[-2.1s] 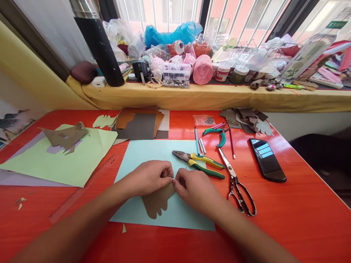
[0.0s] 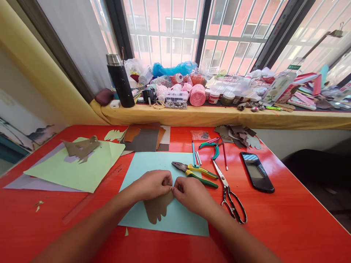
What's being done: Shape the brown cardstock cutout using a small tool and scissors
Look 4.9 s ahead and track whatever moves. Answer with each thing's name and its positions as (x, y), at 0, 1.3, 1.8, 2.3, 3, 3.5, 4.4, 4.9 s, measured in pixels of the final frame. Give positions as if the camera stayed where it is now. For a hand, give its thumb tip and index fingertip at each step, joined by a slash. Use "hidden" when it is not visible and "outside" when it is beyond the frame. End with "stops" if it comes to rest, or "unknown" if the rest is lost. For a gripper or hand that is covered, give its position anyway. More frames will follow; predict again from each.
brown cardstock cutout: (158, 206) (163, 207) (163, 207) (162, 210) (166, 209) (159, 204) stops
thin metal punch tool: (154, 172) (154, 172) (154, 172) (154, 172) (154, 172) (158, 173) (158, 184) (159, 184)
left hand: (166, 188)/(169, 187) (161, 194)/(170, 192) (159, 198)/(170, 191) (159, 199)/(171, 190) (165, 202)/(170, 193) (156, 181)/(162, 180) (168, 182)/(168, 184) (166, 184)/(169, 186)

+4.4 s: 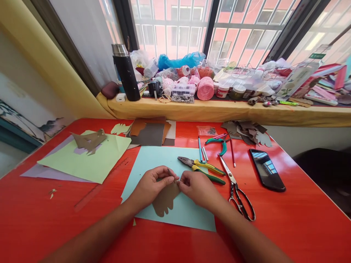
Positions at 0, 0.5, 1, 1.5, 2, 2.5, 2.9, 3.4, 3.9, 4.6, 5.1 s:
thin metal punch tool: (165, 178) (165, 178) (166, 178) (165, 179) (165, 180) (166, 180) (167, 181) (169, 181) (169, 183) (171, 181) (173, 181)
yellow and green handled pliers: (199, 167) (199, 167) (199, 167) (199, 167) (199, 167) (199, 167) (199, 167) (199, 167) (197, 168) (199, 167) (204, 197)
left hand: (175, 176)/(175, 179) (173, 178)/(175, 180) (172, 178)/(175, 181) (172, 178)/(176, 180) (172, 178)/(176, 180) (172, 179)/(177, 181) (174, 179)/(178, 183) (174, 180)/(178, 183) (175, 181)/(178, 185) stops
right hand: (181, 183)/(183, 188) (180, 183)/(183, 187) (181, 182)/(184, 188) (182, 183)/(184, 189) (181, 183)/(185, 188) (182, 183)/(184, 188) (182, 182)/(185, 187) (182, 179)/(186, 185) (201, 173)/(203, 174) (199, 174)/(198, 161) (204, 188)/(194, 192)

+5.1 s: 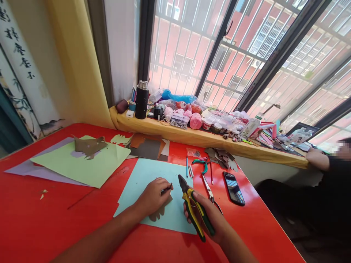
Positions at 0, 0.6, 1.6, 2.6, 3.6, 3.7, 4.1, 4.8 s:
brown cardstock cutout: (161, 207) (160, 208) (160, 210) (160, 210) (161, 205) (162, 206) (162, 203) (162, 193)
thin metal punch tool: (167, 189) (167, 190) (167, 191) (167, 191) (167, 185) (167, 185) (166, 183) (162, 176)
yellow and green handled pliers: (191, 202) (179, 190) (179, 193) (179, 194) (187, 186) (187, 186) (186, 181) (190, 183)
left hand: (170, 189)/(172, 194) (170, 190)/(174, 193) (169, 191)/(177, 191) (168, 192)/(176, 192) (168, 187)/(172, 191) (168, 187)/(171, 192) (170, 185)/(171, 188) (165, 176)/(164, 176)
right hand: (193, 192)/(185, 197) (180, 195)/(173, 176) (180, 200)/(173, 180) (182, 202)/(173, 180) (191, 194)/(184, 175) (189, 191)/(185, 175) (184, 183)/(183, 177) (170, 186)/(171, 191)

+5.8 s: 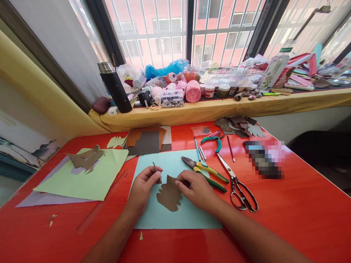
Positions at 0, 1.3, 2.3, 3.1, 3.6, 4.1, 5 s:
brown cardstock cutout: (169, 194) (172, 186) (179, 192) (175, 193) stops
thin metal punch tool: (157, 172) (159, 196) hidden hidden hidden hidden hidden
left hand: (161, 170)/(162, 170) (167, 175)/(164, 177) (176, 187)/(177, 190) (177, 185)/(175, 194) (176, 188)/(172, 195) (176, 186)/(170, 192) (176, 187)/(171, 192)
right hand: (178, 182)/(181, 188) (180, 177)/(181, 180) (180, 187)/(179, 187) (179, 191)/(177, 194) (178, 192)/(177, 196) (178, 190)/(176, 190) (178, 191)/(176, 192)

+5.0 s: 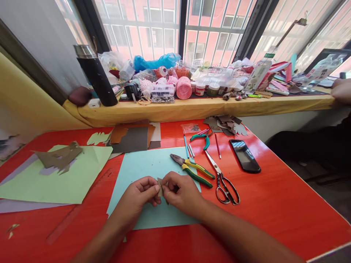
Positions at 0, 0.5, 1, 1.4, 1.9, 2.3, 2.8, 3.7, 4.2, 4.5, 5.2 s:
brown cardstock cutout: (161, 189) (164, 184) (160, 184) (163, 188) (167, 196) (169, 198) (162, 198) (163, 205) (165, 202) (170, 193) (167, 195)
left hand: (163, 185)/(158, 191) (160, 181)/(158, 187) (159, 182)/(157, 188) (159, 185)/(157, 190) (159, 185)/(156, 191) (164, 186)/(163, 189) (163, 184)/(160, 188) (165, 188)/(163, 190) (166, 189)/(167, 189) (169, 195)/(170, 194) (164, 191)/(169, 192)
right hand: (165, 189)/(163, 190) (168, 181)/(170, 182) (164, 183)/(168, 188) (165, 150)/(165, 152) (160, 182)/(162, 189) (166, 182)/(171, 186) (167, 183)/(170, 189) (164, 187)/(168, 195) (167, 183)/(170, 190) (175, 173)/(179, 181) (173, 183)/(169, 168)

